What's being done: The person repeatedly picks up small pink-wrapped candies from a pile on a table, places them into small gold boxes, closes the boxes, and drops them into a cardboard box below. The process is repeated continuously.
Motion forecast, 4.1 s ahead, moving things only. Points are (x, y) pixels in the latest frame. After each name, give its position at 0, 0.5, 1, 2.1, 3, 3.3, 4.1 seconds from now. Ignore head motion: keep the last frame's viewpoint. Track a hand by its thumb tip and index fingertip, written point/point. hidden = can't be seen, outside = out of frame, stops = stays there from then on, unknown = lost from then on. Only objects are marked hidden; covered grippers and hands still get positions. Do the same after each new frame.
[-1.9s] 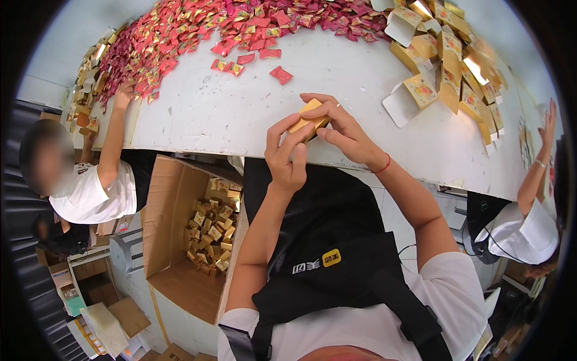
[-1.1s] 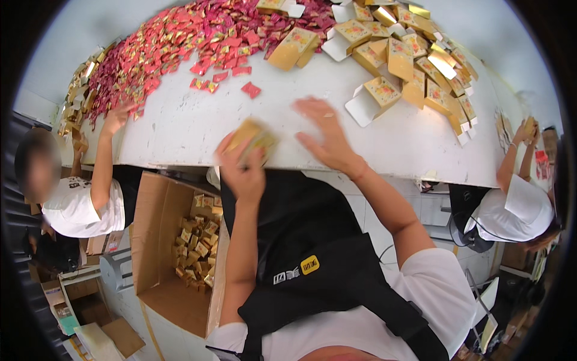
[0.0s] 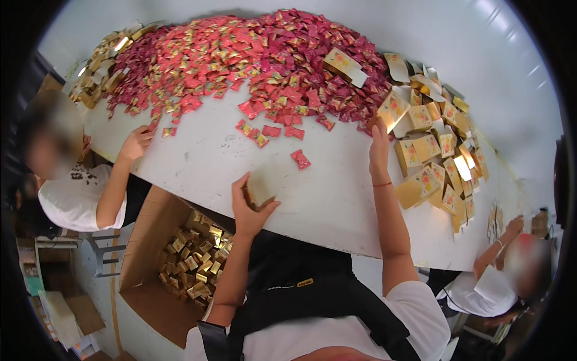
small gold box: (261, 190) (268, 189) (269, 191) (275, 171) (299, 175) (305, 176) (309, 187)
handful of pink-wrapped candies: hidden hidden (333, 143) (316, 163) (302, 175) (304, 180) hidden
left hand: (280, 202)/(252, 174) (282, 206)/(254, 175) (283, 208)/(255, 176) (282, 185)/(256, 160) (319, 187)/(279, 168) (294, 178)/(297, 166) (298, 181)/(309, 177)
right hand: (368, 125)/(372, 115) (338, 139)/(361, 111) (321, 159)/(344, 126) (314, 169)/(319, 160) (316, 166)/(303, 152) (311, 170)/(303, 158) (313, 193)/(313, 179)

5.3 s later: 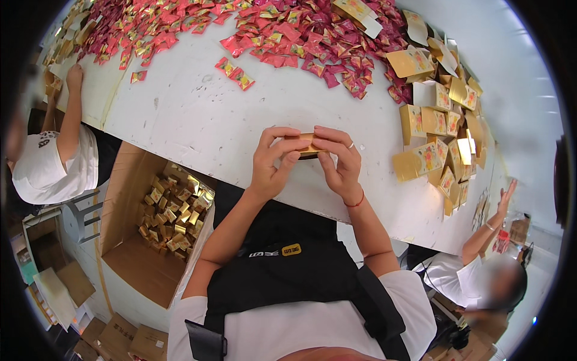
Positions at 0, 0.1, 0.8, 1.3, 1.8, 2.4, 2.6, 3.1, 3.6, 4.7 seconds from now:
small gold box: (419, 161) (419, 161) (419, 161) (331, 173) (272, 163) (217, 142) (220, 142) (231, 133) (257, 130) (267, 138)
handful of pink-wrapped candies: hidden hidden hidden hidden hidden (282, 71) (260, 78) (287, 81) (301, 101) (296, 116)
left hand: (297, 153)/(306, 144) (299, 156)/(306, 146) (287, 162)/(296, 147) (240, 184)/(258, 160) (276, 180)/(290, 145) (252, 157)/(193, 126) (258, 154)/(198, 124) (265, 147)/(219, 117) (294, 150)/(246, 107) (299, 161)/(256, 112)
right hand: (319, 152)/(314, 142) (319, 154)/(314, 144) (336, 163)/(344, 141) (334, 168)/(343, 135) (294, 90)/(313, 64) (268, 84)/(274, 62) (247, 87)/(259, 65) (273, 82)/(275, 84) (296, 76)/(284, 79) (308, 81)/(299, 69)

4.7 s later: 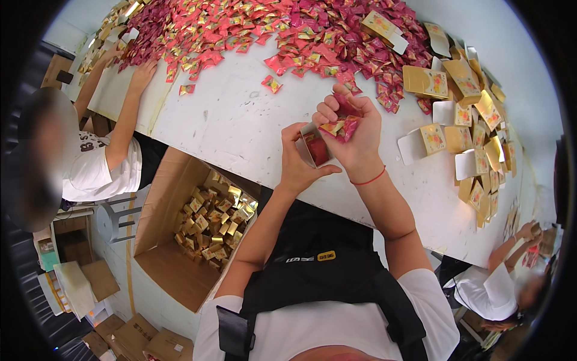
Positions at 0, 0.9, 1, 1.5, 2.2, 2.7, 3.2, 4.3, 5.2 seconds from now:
small gold box: (315, 147) (323, 152) (322, 150) (328, 152) (336, 163) (336, 167) (330, 174) (337, 182) (294, 190)
handful of pink-wrapped candies: (339, 128) (326, 141) (323, 149) (326, 155) (335, 171) hidden hidden hidden hidden
left hand: (341, 171)/(302, 126) (341, 182)/(315, 128) (337, 180)/(316, 126) (312, 156)/(322, 141) (329, 158)/(340, 156) (335, 167)/(334, 151) (340, 179)/(333, 155) (338, 196)/(333, 182) (285, 201)/(279, 198)
right hand: (348, 97)/(340, 86) (335, 124)/(341, 114) (334, 135)/(333, 131) (349, 149)/(341, 130) (346, 163)/(340, 161) (351, 165)/(341, 159) (344, 170)/(341, 165) (351, 199)/(346, 191) (385, 171)/(397, 151)

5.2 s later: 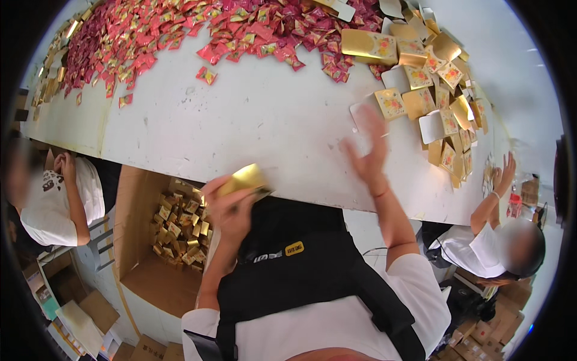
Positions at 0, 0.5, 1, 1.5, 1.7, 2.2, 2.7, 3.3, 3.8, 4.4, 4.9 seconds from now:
small gold box: (384, 106) (278, 151) (245, 129) (233, 130) (224, 131) (214, 131) (213, 125) (234, 126) (261, 121) (265, 120) (275, 144)
handful of pink-wrapped candies: hidden hidden hidden (296, 83) (289, 86) (287, 101) (237, 68) (293, 82) (295, 82) (261, 118) (272, 151)
left hand: (240, 195)/(232, 194) (266, 173)/(262, 123) (252, 152)/(215, 119) (244, 152)/(202, 124) (237, 151)/(193, 126) (229, 149)/(185, 128) (227, 147)/(183, 129) (246, 143)/(203, 116) (272, 136)/(234, 115) (290, 141)/(240, 125) (259, 138)/(265, 126)
right hand: (342, 146)/(353, 123) (287, 118)/(270, 102) (269, 86)/(290, 38) (305, 48)/(287, 48) (293, 67)/(275, 66) (284, 127)/(284, 83) (223, 101)/(210, 86) (282, 78)/(289, 74) (296, 66)/(287, 68) (294, 105)/(275, 91) (285, 137)/(278, 116)

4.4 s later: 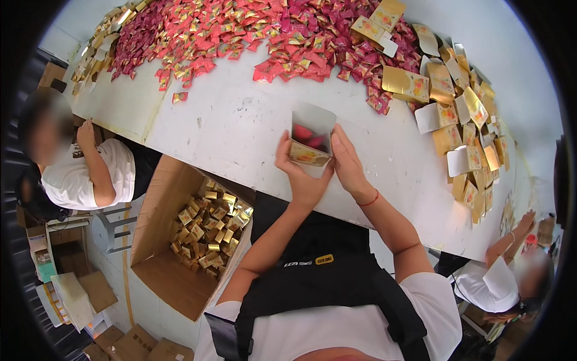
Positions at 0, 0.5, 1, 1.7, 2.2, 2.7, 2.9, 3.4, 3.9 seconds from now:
small gold box: (310, 140) (316, 163) (323, 171) (325, 166) (328, 169) (219, 202) hidden hidden hidden
small gold box: (406, 84) (406, 84) (406, 84) (406, 84) (406, 84) (404, 84) (409, 77) (279, 146) (262, 144)
handful of pink-wrapped candies: (308, 137) (316, 168) hidden hidden hidden hidden hidden hidden hidden
left hand: (332, 162)/(290, 141) (306, 155)/(312, 145) (310, 162)/(317, 170) (317, 180)/(320, 174) (317, 183)/(325, 175) (207, 205)/(204, 200) (212, 196)/(207, 187) (299, 167)/(257, 138) (287, 163)/(242, 140)
right hand: (341, 129)/(325, 115) (331, 157)/(326, 137) (327, 178)/(321, 165) (336, 178)/(330, 170) (342, 182)/(335, 175) (413, 101)/(411, 74) (398, 96)/(406, 68) (355, 120)/(375, 98) (329, 117)/(344, 91)

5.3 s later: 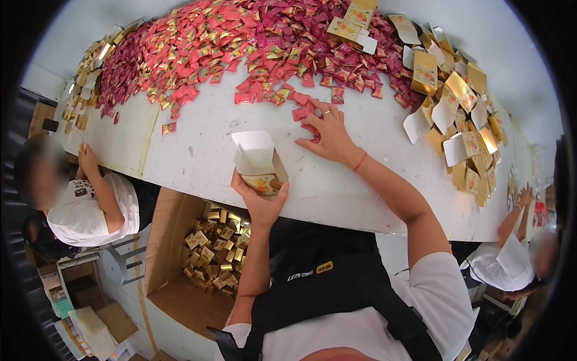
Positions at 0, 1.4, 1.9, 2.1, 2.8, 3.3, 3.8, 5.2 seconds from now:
small gold box: (260, 167) (292, 162) (302, 167) (301, 169) (296, 175) (303, 179) (298, 176) (216, 238)
handful of pink-wrapped candies: (306, 116) (294, 151) (309, 170) hidden hidden hidden hidden hidden
left hand: (287, 184)/(239, 165) (310, 173)/(267, 155) (295, 162)/(298, 154) (294, 162)/(304, 157) (298, 168)/(308, 163) (292, 171)/(307, 166) (287, 176)/(307, 163) (204, 242)/(204, 236)
right hand: (302, 141)/(304, 122) (322, 116)/(310, 99) (313, 155)/(300, 154) (316, 166)/(304, 162) (313, 182)/(306, 181) (310, 184)/(306, 174) (311, 178)/(306, 171) (424, 127)/(428, 109)

